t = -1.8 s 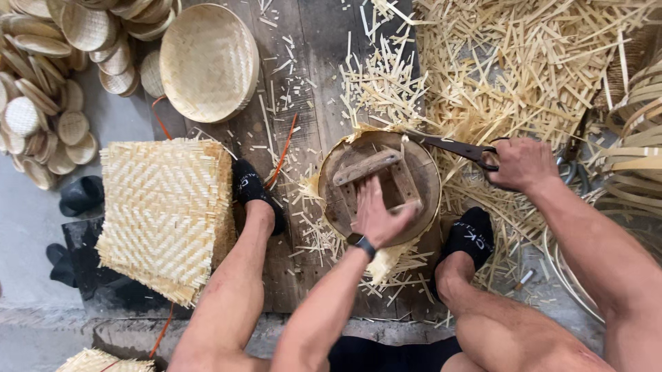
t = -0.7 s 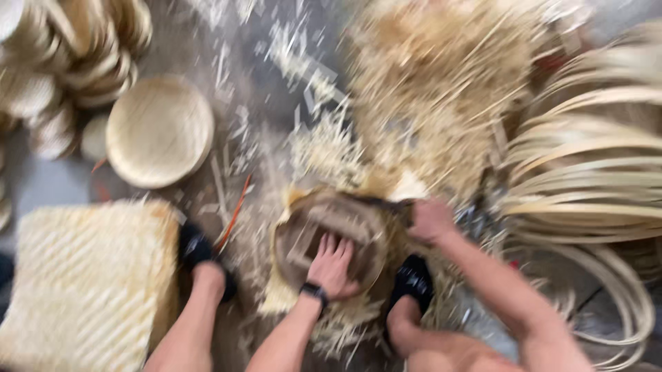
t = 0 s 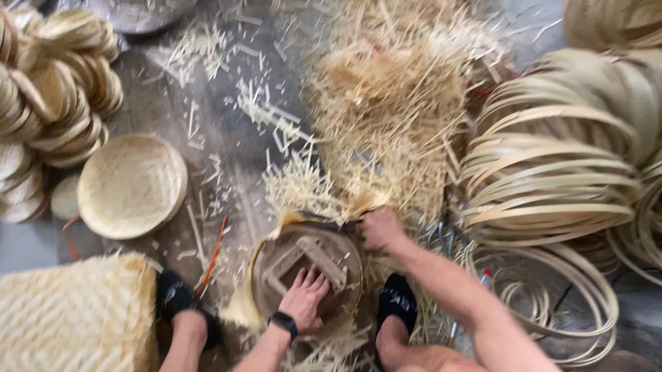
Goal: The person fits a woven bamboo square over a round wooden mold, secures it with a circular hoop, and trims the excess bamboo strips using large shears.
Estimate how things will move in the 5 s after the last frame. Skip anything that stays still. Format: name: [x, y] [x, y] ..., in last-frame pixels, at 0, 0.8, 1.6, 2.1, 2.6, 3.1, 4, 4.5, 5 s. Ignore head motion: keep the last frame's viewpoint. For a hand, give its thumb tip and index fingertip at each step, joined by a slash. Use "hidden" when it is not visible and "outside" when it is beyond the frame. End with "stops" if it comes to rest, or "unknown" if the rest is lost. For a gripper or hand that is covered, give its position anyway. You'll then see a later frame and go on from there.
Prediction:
large black shears: [346, 224] [374, 244] [372, 239] [380, 245] [379, 250] [387, 247] [354, 240] [352, 231] [392, 199]
round wooden mold: [307, 274] [312, 284] [313, 283] [318, 285] stops
round woven bamboo tray with hoop: [305, 275] [311, 282] [313, 280] [318, 283] [320, 285] stops
woven bamboo offcut: hidden [389, 220] [388, 223] [409, 221] [416, 220] [367, 241] [380, 230] [364, 216] [386, 185]
left hand: [317, 323]/[326, 278] [346, 313]/[327, 265] [327, 321]/[332, 277] [353, 304]/[322, 270] [349, 318]/[328, 273] [341, 325]/[330, 278] [319, 345]/[332, 295] [321, 344]/[334, 294] [326, 340]/[334, 293]
right hand: [370, 238]/[379, 230] [391, 260]/[401, 237] [391, 251]/[405, 248] [396, 249]/[409, 252] [397, 253]/[410, 252] [403, 253]/[413, 251] [376, 247]/[388, 240] [375, 229]/[370, 216] [386, 208]/[396, 208]

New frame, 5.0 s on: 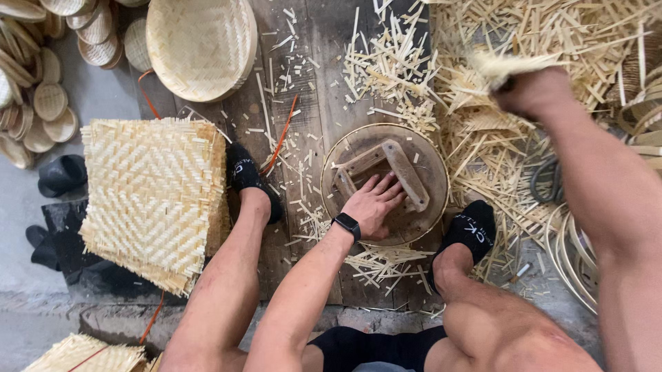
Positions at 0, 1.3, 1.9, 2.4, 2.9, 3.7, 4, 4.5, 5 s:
large black shears: [507, 88] [510, 134] stops
round wooden mold: [385, 185] [372, 190] [377, 188] [381, 170] [385, 158] [460, 180] [456, 204] [453, 182] [404, 157]
round woven bamboo tray with hoop: [385, 185] [374, 188] [373, 190] [373, 176] [375, 165] [412, 171] [316, 117] outside outside
woven bamboo offcut: [507, 66] [567, 104] stops
left hand: [384, 235]/[401, 193] [399, 124]/[392, 125] [332, 150]/[323, 149] [321, 190]/[318, 191] [360, 213]/[354, 214] [387, 202]/[374, 174] [275, 154]/[290, 144] [346, 62]/[324, 34] [214, 233]/[179, 226]
right hand: [492, 100]/[505, 100] [423, 194]/[431, 193] [431, 203]/[433, 197] [436, 183]/[438, 173] [434, 186]/[438, 185] [474, 164]/[458, 142] [490, 193]/[475, 180] [472, 170]/[456, 161] [447, 185]/[429, 176]

